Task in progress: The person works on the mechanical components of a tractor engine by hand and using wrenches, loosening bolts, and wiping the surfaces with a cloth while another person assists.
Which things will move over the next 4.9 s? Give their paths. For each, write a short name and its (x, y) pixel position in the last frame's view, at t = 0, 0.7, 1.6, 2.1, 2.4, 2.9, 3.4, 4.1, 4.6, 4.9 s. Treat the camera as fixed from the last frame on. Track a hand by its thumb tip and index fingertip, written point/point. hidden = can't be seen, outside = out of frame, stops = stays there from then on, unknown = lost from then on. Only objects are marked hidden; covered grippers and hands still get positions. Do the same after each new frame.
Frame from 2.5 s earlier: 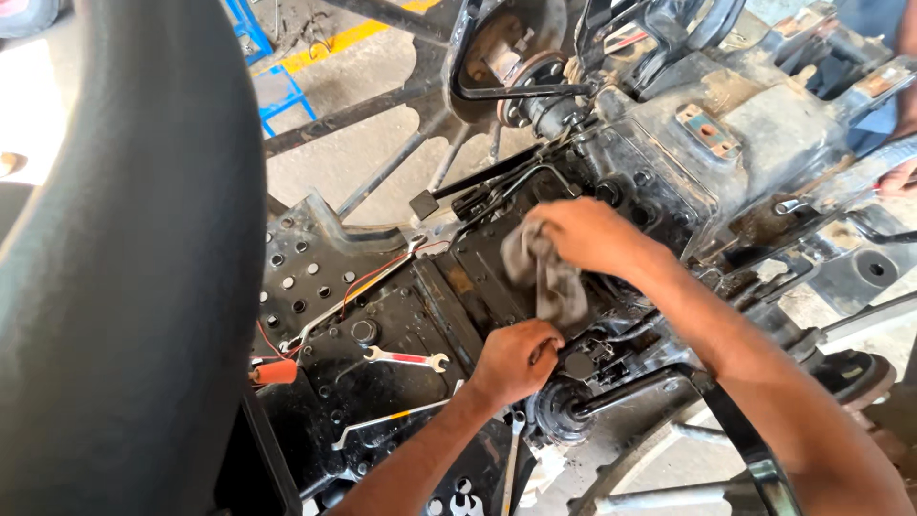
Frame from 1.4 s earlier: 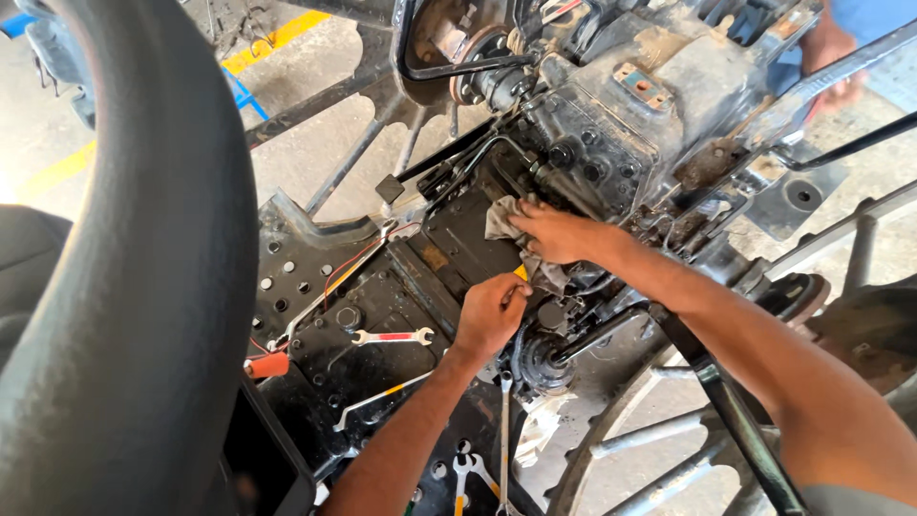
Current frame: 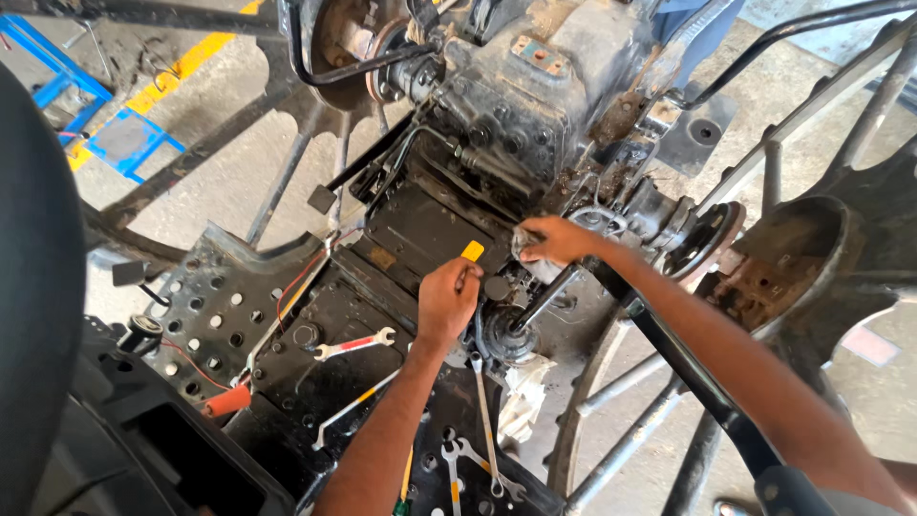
grey cleaning cloth: (534, 254) (511, 241) (519, 242) (499, 241) (493, 243) (507, 244) (581, 224) (569, 214) (553, 221) (584, 215)
right hand: (529, 251)/(524, 239) (521, 259)/(496, 236) (516, 245)/(515, 231) (500, 249)/(502, 217) (489, 247)/(483, 194) (512, 241)/(517, 205) (578, 210)/(586, 193) (577, 194)/(591, 185) (559, 211)/(553, 187) (588, 193)/(599, 181)

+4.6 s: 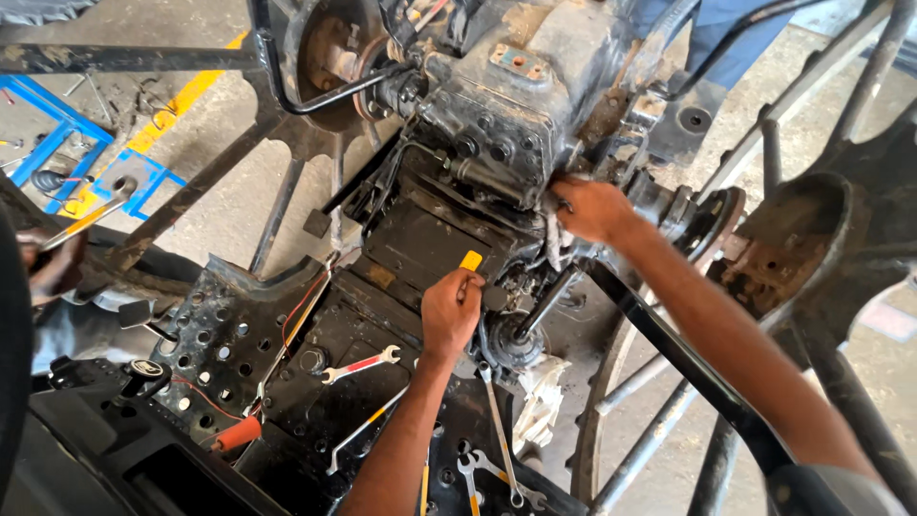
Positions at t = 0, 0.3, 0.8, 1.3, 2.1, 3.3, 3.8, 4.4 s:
grey cleaning cloth: (555, 229) (585, 221) (573, 225) (556, 242) hidden (606, 237) (600, 253) (605, 222)
left hand: (475, 284)/(479, 285) (474, 283)/(480, 282) (475, 283)/(481, 282) (473, 283)/(479, 283) (468, 285)/(474, 285) (541, 227)/(547, 205) (635, 224)/(626, 223) (579, 77)/(571, 84)
right hand: (560, 219)/(551, 196) (587, 199)/(597, 186) (576, 216)/(570, 212) (558, 230)/(547, 214) (570, 254)/(569, 252) (673, 205)/(639, 195) (644, 240)/(637, 223) (630, 172)/(631, 151)

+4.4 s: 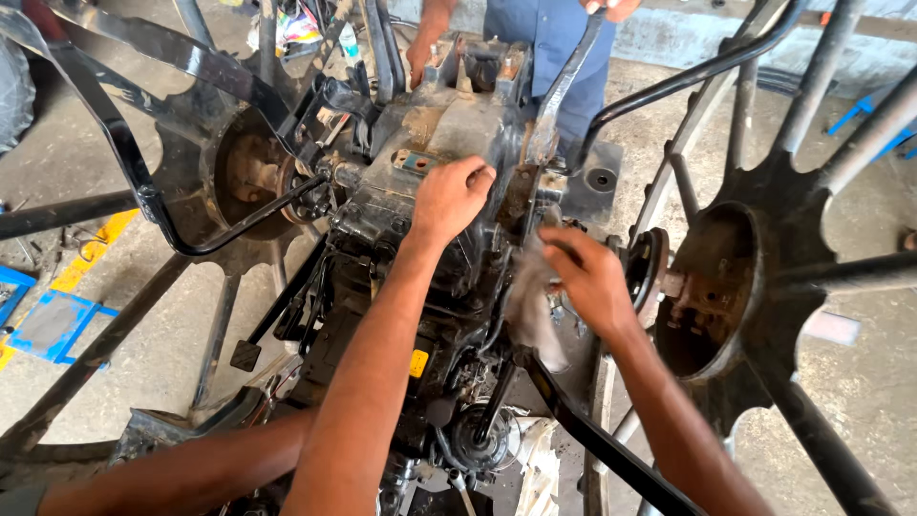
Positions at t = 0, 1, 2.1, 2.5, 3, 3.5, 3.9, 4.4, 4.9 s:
grey cleaning cloth: (533, 304) (522, 271) (572, 315) (580, 401) (519, 450) (391, 514) outside outside outside
green-handled screwdriver with yellow shaft: hidden hidden hidden hidden hidden outside outside outside (591, 324)
left hand: (486, 170)/(482, 176) (474, 170)/(468, 176) (494, 211)/(492, 211) (508, 358)/(515, 337) outside outside outside outside (431, 358)/(424, 337)
right hand: (546, 255)/(545, 233) (519, 214)/(522, 200) (629, 304)/(613, 279) (605, 423)/(590, 405) outside outside outside outside (606, 354)/(610, 334)

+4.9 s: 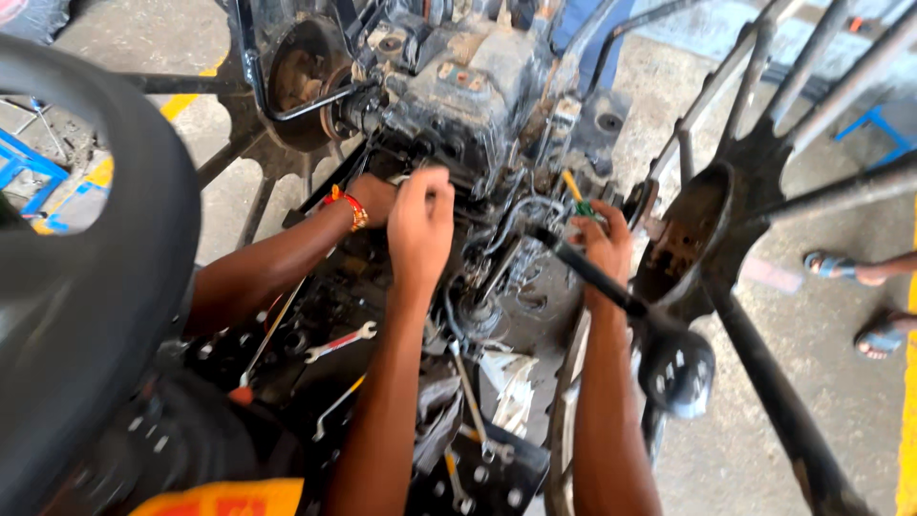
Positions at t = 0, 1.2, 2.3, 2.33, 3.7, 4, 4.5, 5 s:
green-handled screwdriver with yellow shaft: (575, 191) hidden (518, 116) (517, 116) hidden (516, 114) (526, 139) (516, 129)
left hand: (448, 187)/(444, 176) (496, 105)/(491, 75) stops
right hand: (585, 217)/(589, 205) (532, 146)/(530, 147) (530, 104)/(533, 96) (528, 102)/(531, 93) (522, 110)/(529, 103) (523, 115)/(528, 110) (536, 140)/(539, 138) (543, 107)/(543, 115)

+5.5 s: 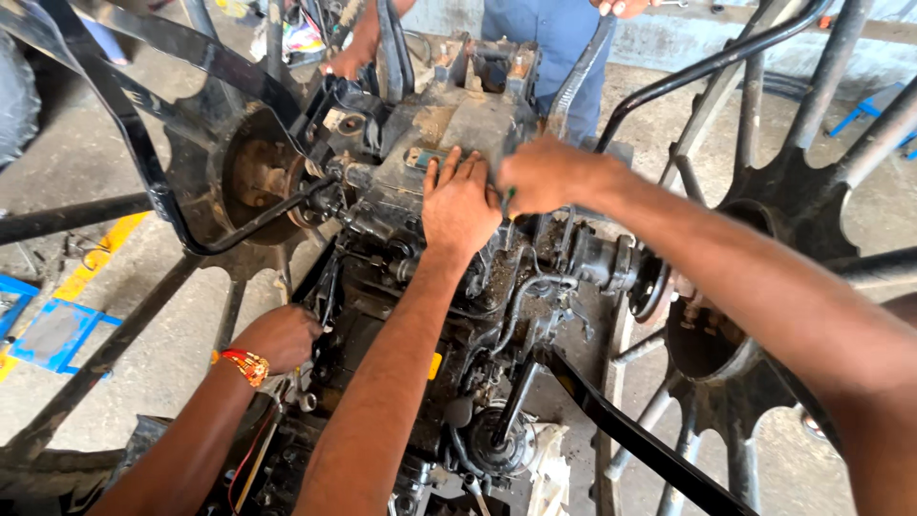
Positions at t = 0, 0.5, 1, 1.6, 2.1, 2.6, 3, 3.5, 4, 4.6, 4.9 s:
green-handled screwdriver with yellow shaft: (506, 206) (526, 243) (526, 256) (526, 274) (495, 274) (477, 273) (483, 270) (490, 266) (485, 279) (478, 295) (489, 300)
right hand: (518, 209)/(522, 202) (546, 226)/(540, 228) (548, 233)/(544, 237) (564, 269)/(547, 264) (551, 278)/(530, 268) (550, 273)/(527, 266) (568, 280)/(555, 277) (560, 268)/(553, 261) (550, 285)/(531, 277) (549, 286)/(544, 290) (554, 289)/(545, 279)

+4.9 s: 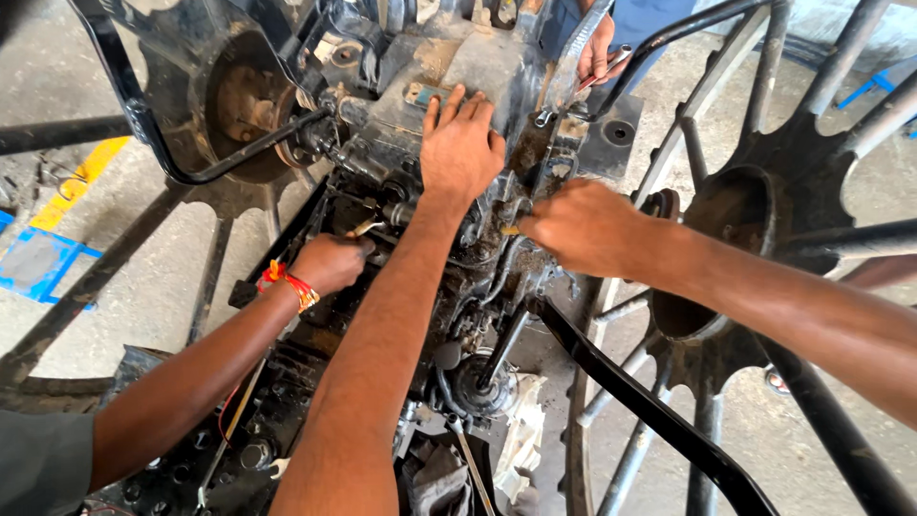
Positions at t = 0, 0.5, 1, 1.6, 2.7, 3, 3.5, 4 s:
grey cleaning cloth: (437, 473) (437, 473) (437, 473) (437, 473) (470, 471) (442, 458) outside (471, 513)
green-handled screwdriver with yellow shaft: (512, 231) (606, 256) outside outside hidden hidden hidden hidden
left hand: (491, 135)/(488, 109) (489, 136)/(484, 108) (497, 131)/(491, 96) (479, 450)/(475, 423) outside outside/(419, 495) outside outside/(394, 501)
right hand: (559, 241)/(550, 230) (591, 223)/(598, 230) (587, 251)/(587, 254) (637, 231)/(635, 247) (489, 482)/(454, 475) outside/(486, 510) outside/(485, 512) (551, 464)/(544, 450)

